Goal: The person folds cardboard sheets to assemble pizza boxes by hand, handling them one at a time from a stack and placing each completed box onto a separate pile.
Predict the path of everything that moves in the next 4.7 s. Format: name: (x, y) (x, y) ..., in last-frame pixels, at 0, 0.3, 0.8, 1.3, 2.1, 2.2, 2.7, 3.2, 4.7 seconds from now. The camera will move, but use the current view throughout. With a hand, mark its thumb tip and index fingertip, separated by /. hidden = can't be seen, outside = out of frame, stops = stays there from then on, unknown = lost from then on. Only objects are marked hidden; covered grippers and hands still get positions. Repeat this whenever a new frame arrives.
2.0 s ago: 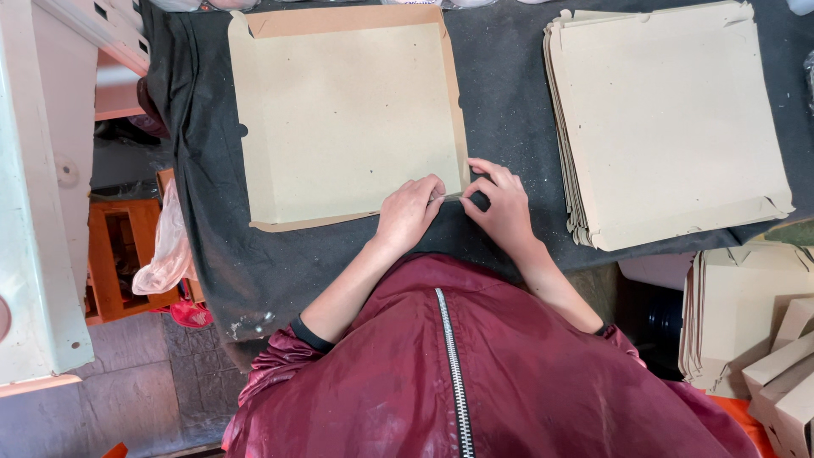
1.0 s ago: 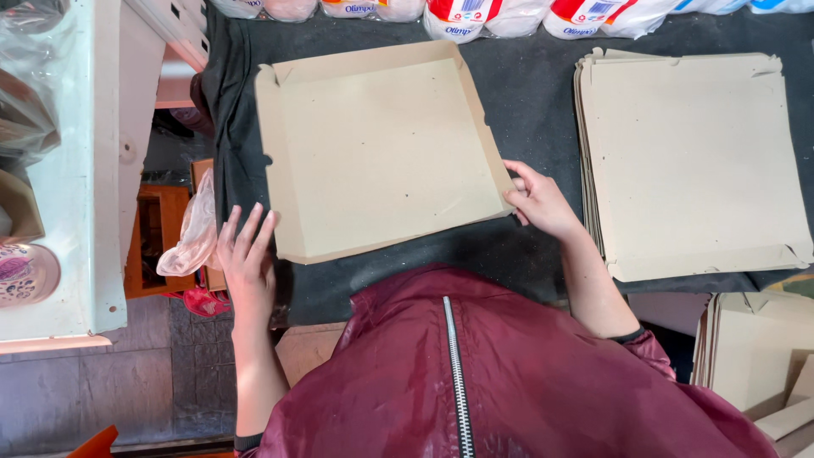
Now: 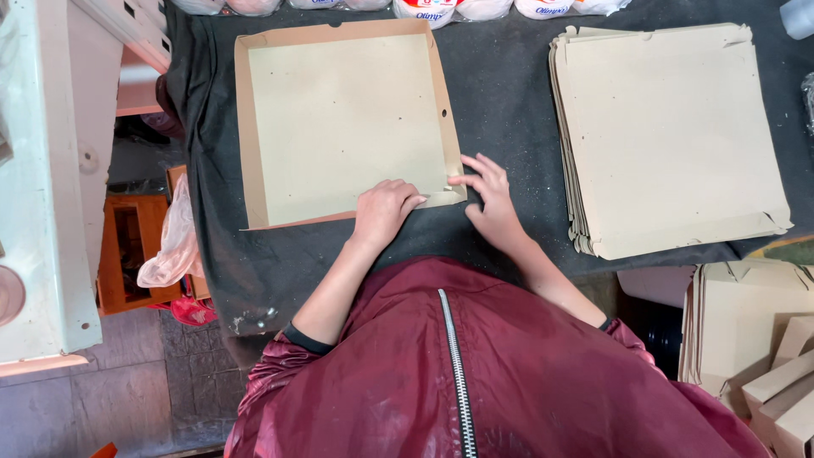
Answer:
brown cardboard pizza box: (348, 125) (346, 124) (345, 125) (344, 125) (347, 123) (347, 124) (340, 153) (339, 128) (355, 121)
left hand: (423, 197)/(413, 204) (424, 197)/(413, 205) (428, 202)/(423, 206) (430, 202)/(427, 203) (271, 190)/(280, 183) (229, 205)/(243, 191) (284, 254)/(283, 250) (346, 221)/(340, 218) (431, 205)/(422, 208)
right hand: (473, 202)/(452, 180) (457, 200)/(459, 197) (452, 203)/(452, 200) (453, 202)/(449, 201) (463, 191)/(467, 174) (457, 185)/(462, 164) (473, 175)/(460, 153) (472, 128)/(477, 101) (462, 205)/(466, 204)

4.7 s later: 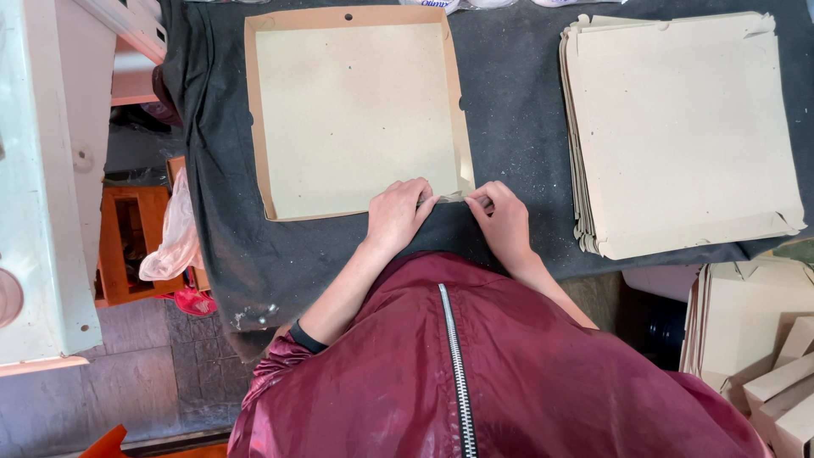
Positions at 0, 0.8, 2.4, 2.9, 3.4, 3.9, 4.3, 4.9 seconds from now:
brown cardboard pizza box sheet: (682, 134) (682, 134) (682, 134) (682, 134) (682, 134) (682, 134) (693, 128) (668, 116)
left hand: (434, 201)/(425, 204) (435, 203)/(427, 204) (464, 201)/(471, 188) (462, 205)/(469, 191) (450, 206)/(457, 192) (437, 208)/(451, 195) (442, 210)/(454, 183) (489, 220)/(489, 174)
right hand: (467, 201)/(471, 200) (463, 190)/(469, 179) unknown

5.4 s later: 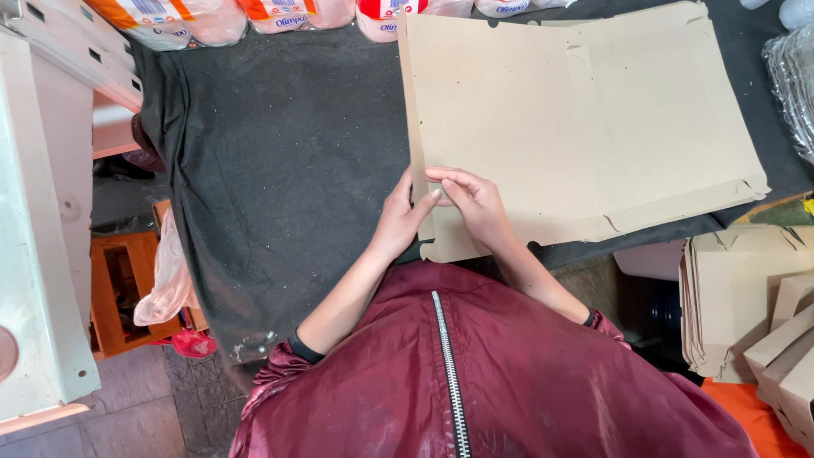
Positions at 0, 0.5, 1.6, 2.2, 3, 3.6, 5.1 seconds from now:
brown cardboard pizza box sheet: (506, 135) (372, 150) (332, 144) (336, 143) (331, 147) (330, 148) (336, 143)
left hand: (439, 191)/(419, 154) (279, 216)/(284, 205) (397, 225)/(395, 225) (431, 212)/(425, 220) (426, 210)/(425, 215) (432, 212)/(432, 216) (294, 251)/(290, 249)
right hand: (444, 181)/(429, 173) (501, 172)/(505, 147) (479, 192)/(462, 177) (483, 212)/(462, 205) (447, 214)/(450, 209) (442, 215)/(442, 215) (464, 189)/(462, 160)

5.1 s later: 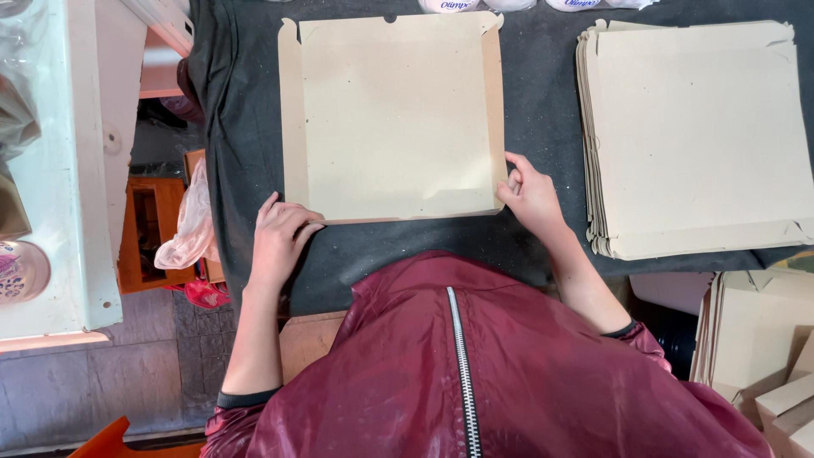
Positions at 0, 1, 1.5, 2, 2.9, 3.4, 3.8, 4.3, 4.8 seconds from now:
brown cardboard pizza box sheet: (393, 120) (359, 123) (361, 139) (347, 103) (352, 105) (350, 102) (350, 102) (350, 102) (354, 111)
left hand: (323, 223)/(319, 220) (404, 246)/(398, 250) (389, 266)/(399, 243) (410, 182)/(410, 187) (442, 183)/(434, 190) (440, 187)/(432, 192) (442, 188)/(435, 193) (441, 190)/(433, 192) (312, 225)/(313, 217)
right hand: (502, 186)/(504, 156) (483, 84)/(503, 72) (466, 117)/(478, 72) (468, 150)/(448, 117) (481, 192)/(478, 187) (462, 192)/(470, 188) (458, 194)/(463, 192) (457, 191)/(459, 184) (460, 191)/(458, 196)

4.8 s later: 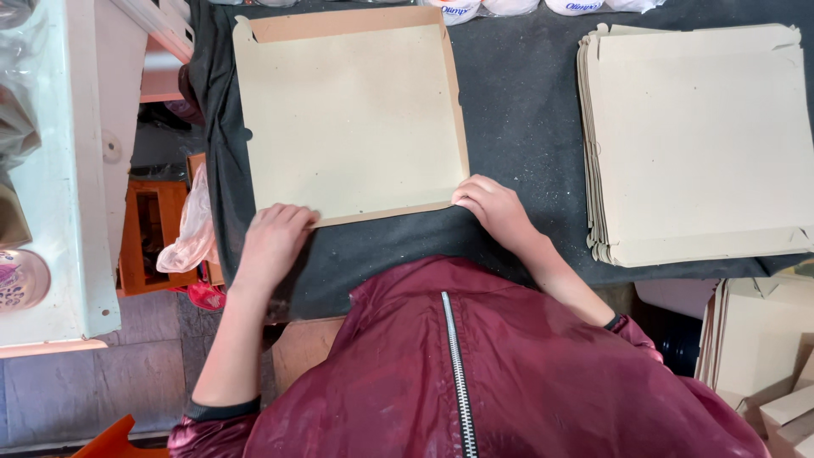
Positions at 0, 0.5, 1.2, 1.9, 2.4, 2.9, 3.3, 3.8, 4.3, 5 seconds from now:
brown cardboard pizza box sheet: (352, 117) (351, 151) (360, 116) (379, 106) (380, 105) (379, 104) (376, 103) (384, 120) (392, 133) (360, 125)
left hand: (310, 230)/(311, 222) (363, 290)/(365, 283) (437, 237)/(435, 224) (432, 198)/(434, 199) (431, 193)/(430, 197) (431, 193)/(430, 198) (433, 193)/(430, 198) (322, 189)/(331, 174) (308, 232)/(309, 226) (434, 227)/(424, 231)
right hand: (458, 197)/(456, 202) (484, 171)/(472, 168) (448, 221)/(448, 216) (475, 206)/(477, 202) (487, 207)/(483, 201) (468, 203)/(466, 198) (462, 197)/(465, 202) (475, 209)/(469, 212) (505, 193)/(502, 194) (450, 150)/(444, 131)

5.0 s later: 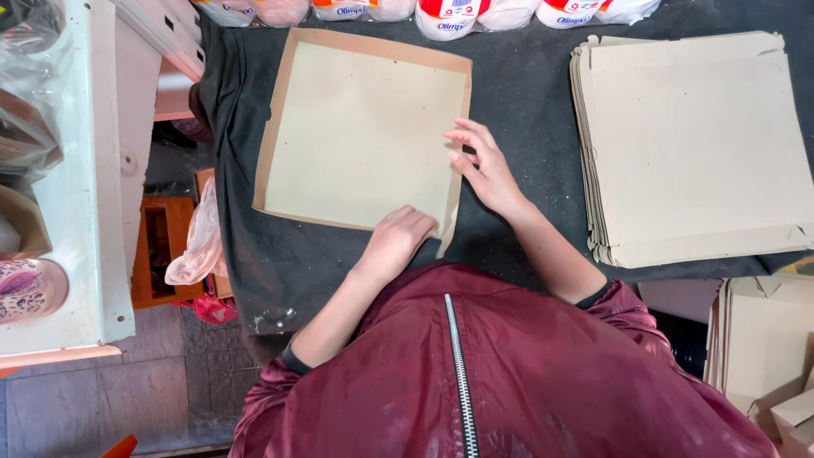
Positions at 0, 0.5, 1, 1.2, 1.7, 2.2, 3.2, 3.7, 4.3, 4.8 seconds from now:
left hand: (439, 229)/(429, 234) (445, 206)/(437, 205) (436, 200)/(431, 205) (436, 201)/(430, 206) (437, 202)/(432, 206) (442, 210)/(440, 213) (432, 179)/(437, 166) (422, 184)/(428, 166) (423, 188)/(428, 171) (408, 203)/(419, 184)
right hand: (452, 154)/(446, 136) (479, 220)/(463, 202) (467, 208)/(467, 203) (460, 207)/(458, 204) (457, 206)/(455, 205) (456, 186)/(464, 169) unknown

